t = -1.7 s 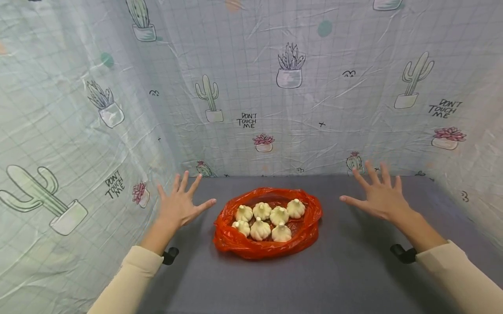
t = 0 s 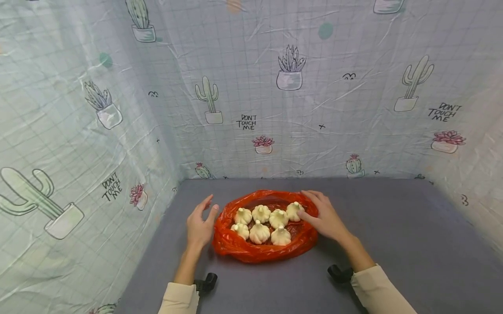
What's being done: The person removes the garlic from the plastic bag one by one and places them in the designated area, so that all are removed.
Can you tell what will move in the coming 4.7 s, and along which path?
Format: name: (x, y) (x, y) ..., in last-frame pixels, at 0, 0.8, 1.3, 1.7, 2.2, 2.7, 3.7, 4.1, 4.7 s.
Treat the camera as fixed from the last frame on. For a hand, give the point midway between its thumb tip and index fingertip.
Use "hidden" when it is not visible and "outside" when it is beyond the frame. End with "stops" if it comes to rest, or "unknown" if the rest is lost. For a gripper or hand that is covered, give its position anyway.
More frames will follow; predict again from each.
white garlic bulb: (295, 211) (295, 211) (296, 210) (296, 211) (296, 209) (300, 205) (325, 195) (333, 194) (336, 198)
left hand: (213, 201) (217, 203) (225, 207) stops
right hand: (299, 203) (292, 204) (290, 207) (291, 210) (292, 209) (296, 204) (322, 193) (330, 193) (333, 197)

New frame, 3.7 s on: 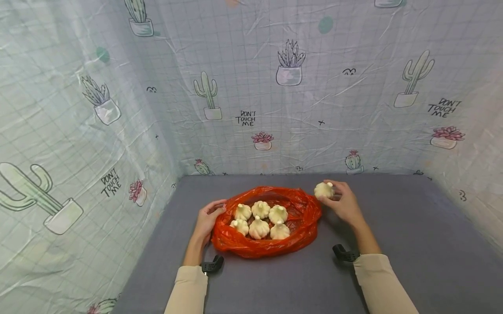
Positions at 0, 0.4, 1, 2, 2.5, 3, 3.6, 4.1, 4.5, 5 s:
white garlic bulb: (324, 191) (332, 190) (335, 194) (336, 199) stops
right hand: (321, 190) (329, 189) (332, 193) (334, 198) (334, 197) (337, 193) (317, 184) (286, 203) (279, 210) (277, 211)

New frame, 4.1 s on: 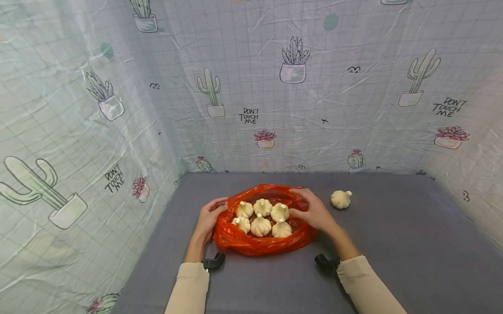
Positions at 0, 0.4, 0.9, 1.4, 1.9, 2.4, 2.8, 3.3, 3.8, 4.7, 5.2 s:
white garlic bulb: (280, 212) (280, 212) (280, 212) (281, 212) (283, 209) (287, 206) (291, 203) (299, 196) (314, 187) (347, 183) (359, 186)
right hand: (288, 201) (281, 208) (279, 210) (279, 210) (281, 208) (285, 204) (289, 201) (298, 193) (311, 184) (346, 180) (360, 182)

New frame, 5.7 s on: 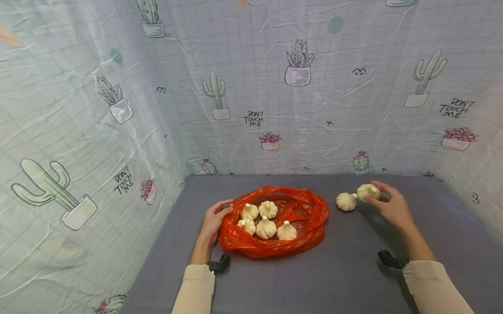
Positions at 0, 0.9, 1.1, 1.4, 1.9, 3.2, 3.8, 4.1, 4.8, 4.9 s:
right hand: (368, 189) (365, 196) (365, 196) (366, 197) (364, 197) (347, 189) (307, 206) (295, 216) (286, 230) (285, 231)

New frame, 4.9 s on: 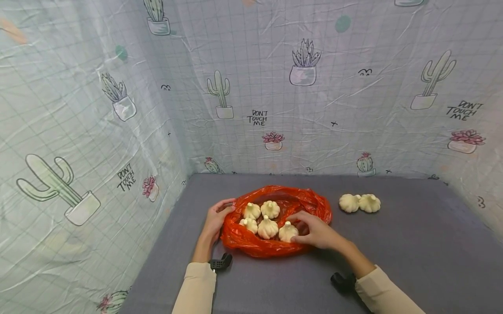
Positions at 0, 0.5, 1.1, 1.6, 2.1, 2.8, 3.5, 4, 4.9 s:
white garlic bulb: (288, 232) (288, 233) (289, 233) (290, 232) (292, 228) (306, 209) (327, 192) (344, 186) (384, 182)
right hand: (288, 232) (287, 234) (288, 235) (287, 234) (290, 228) (305, 210) (327, 192) (344, 186) (385, 181)

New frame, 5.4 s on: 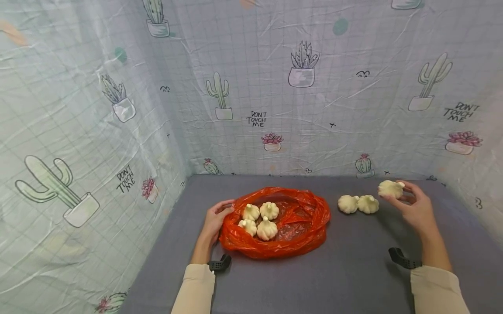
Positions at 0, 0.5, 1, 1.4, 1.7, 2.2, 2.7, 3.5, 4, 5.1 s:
white garlic bulb: (390, 190) (394, 200) (392, 205) stops
right hand: (390, 187) (397, 197) (396, 203) (394, 205) (395, 205) (395, 205) (397, 203) (384, 179) (330, 187) (267, 224)

